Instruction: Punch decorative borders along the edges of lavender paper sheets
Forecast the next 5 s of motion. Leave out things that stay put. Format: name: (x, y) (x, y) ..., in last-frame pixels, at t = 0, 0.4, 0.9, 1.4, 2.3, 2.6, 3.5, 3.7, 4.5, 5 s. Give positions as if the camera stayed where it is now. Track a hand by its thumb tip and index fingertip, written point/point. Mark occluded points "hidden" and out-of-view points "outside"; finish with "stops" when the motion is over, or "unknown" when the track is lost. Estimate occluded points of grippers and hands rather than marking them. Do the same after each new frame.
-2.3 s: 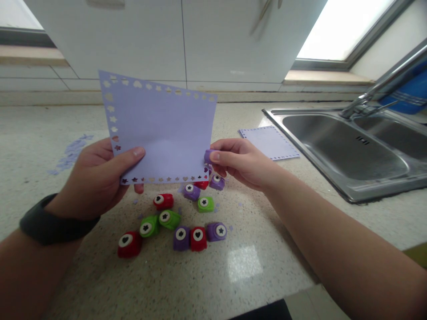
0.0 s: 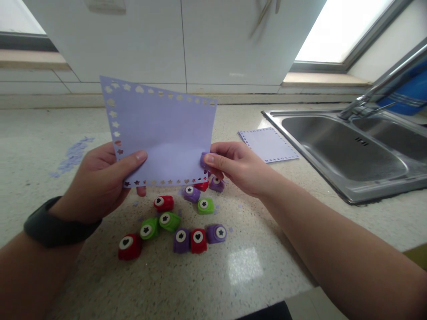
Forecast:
lavender paper sheet with punched border: (162, 137) (160, 137) (161, 141) (160, 147) (179, 140) (176, 137) (164, 97) (144, 109) (144, 108) (123, 101)
purple craft punch: (206, 161) (211, 154) (215, 155) (215, 163) (217, 168) stops
purple craft punch: (181, 240) (181, 240) (181, 240) (181, 240) (181, 240) (181, 240) (181, 240) (181, 240) (181, 240) (176, 224)
red craft punch: (198, 240) (198, 240) (198, 240) (198, 240) (198, 240) (198, 240) (198, 240) (198, 240) (198, 240) (193, 220)
green craft punch: (169, 221) (169, 221) (169, 221) (169, 221) (169, 221) (169, 221) (169, 221) (169, 221) (169, 221) (162, 210)
left hand: (150, 158)/(149, 156) (146, 156)/(145, 155) (140, 154)/(144, 152) (132, 148)/(134, 145) (135, 153)/(146, 154) (154, 165)/(157, 175) (167, 142)/(175, 146) (157, 138)/(168, 142) (154, 139)/(159, 153) (139, 132)/(146, 148)
right hand: (202, 157)/(213, 172) (210, 145)/(211, 161) (210, 152)/(212, 158) (210, 163)/(208, 165) (216, 143)/(218, 153) (216, 143)/(217, 151) (239, 110)/(236, 112) (227, 132)/(225, 136) (191, 223)/(187, 210) (176, 237)/(176, 221)

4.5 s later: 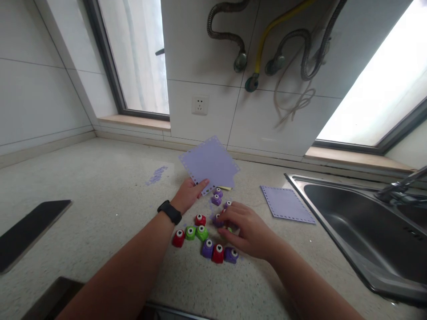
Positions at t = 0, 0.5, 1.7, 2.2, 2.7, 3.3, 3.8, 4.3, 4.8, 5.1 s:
lavender paper sheet with punched border: (209, 164) (201, 160) (205, 162) (223, 179) (218, 199) stops
purple craft punch: (207, 248) (207, 236) (261, 196) (252, 197) (250, 207) (270, 191) (270, 196) (267, 196) (265, 195) (260, 197)
red craft punch: (218, 253) (217, 238) (219, 230) stops
green craft punch: (202, 233) (200, 223) (199, 218) stops
left hand: (210, 180)/(207, 188) (204, 175)/(202, 184) (212, 187)/(201, 205) (206, 183)/(205, 197) (214, 194)/(215, 190) (206, 188)/(211, 186) (203, 189)/(209, 186) (205, 191)/(210, 188) (205, 192)/(211, 188) (208, 192)/(208, 189)
right hand: (220, 233)/(218, 226) (206, 244)/(208, 233) (257, 204)/(260, 188) (251, 203)/(251, 190) (249, 218)/(247, 200) (262, 203)/(275, 184) (260, 210)/(274, 187) (259, 210)/(268, 187) (258, 209)/(266, 187) (255, 208)/(257, 188)

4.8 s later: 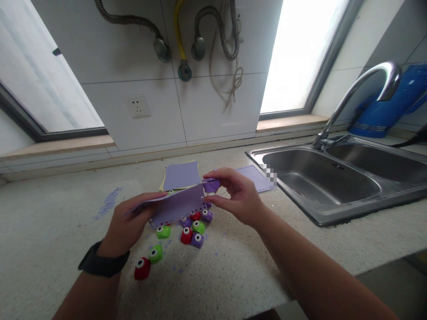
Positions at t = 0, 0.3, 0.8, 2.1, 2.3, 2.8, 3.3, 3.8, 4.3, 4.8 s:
lavender paper sheet with punched border: (174, 204) (175, 202) (174, 209) (176, 196) stops
purple craft punch: (211, 186) (209, 188) (203, 199) (202, 195) (201, 197) (201, 201) stops
left hand: (158, 203)/(165, 196) (160, 202)/(162, 198) (164, 201)/(166, 198) (172, 208)/(174, 207) (171, 208)/(174, 207) (170, 207)/(169, 212) stops
right hand: (206, 203)/(208, 178) (204, 203)/(203, 181) (200, 199)/(199, 198) (200, 191)/(202, 198) (199, 193)/(201, 199) (198, 198)/(200, 203) stops

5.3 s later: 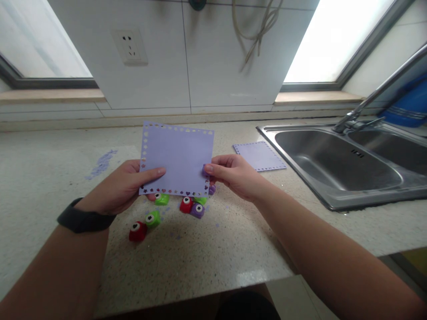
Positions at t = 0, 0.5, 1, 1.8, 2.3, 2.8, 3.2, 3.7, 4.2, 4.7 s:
purple craft punch: (207, 170) (206, 170) (206, 170) (206, 169) (206, 170) (206, 171) (206, 170) (205, 171) (204, 170) (214, 155)
left hand: (169, 174)/(170, 176) (170, 174)/(169, 177) (169, 173)/(170, 175) (170, 174)/(168, 179) (169, 174)/(168, 179) (169, 174)/(168, 179) (169, 174)/(168, 179) (168, 174)/(168, 179) (167, 173)/(168, 176) (161, 166)/(166, 165)
right hand: (205, 167)/(208, 176) (204, 167)/(209, 177) (203, 166)/(211, 178) (203, 165)/(210, 177) (203, 167)/(210, 178) (203, 168)/(210, 177) (203, 166)/(212, 178) (199, 164)/(210, 177) (199, 164)/(208, 176) (214, 148)/(211, 156)

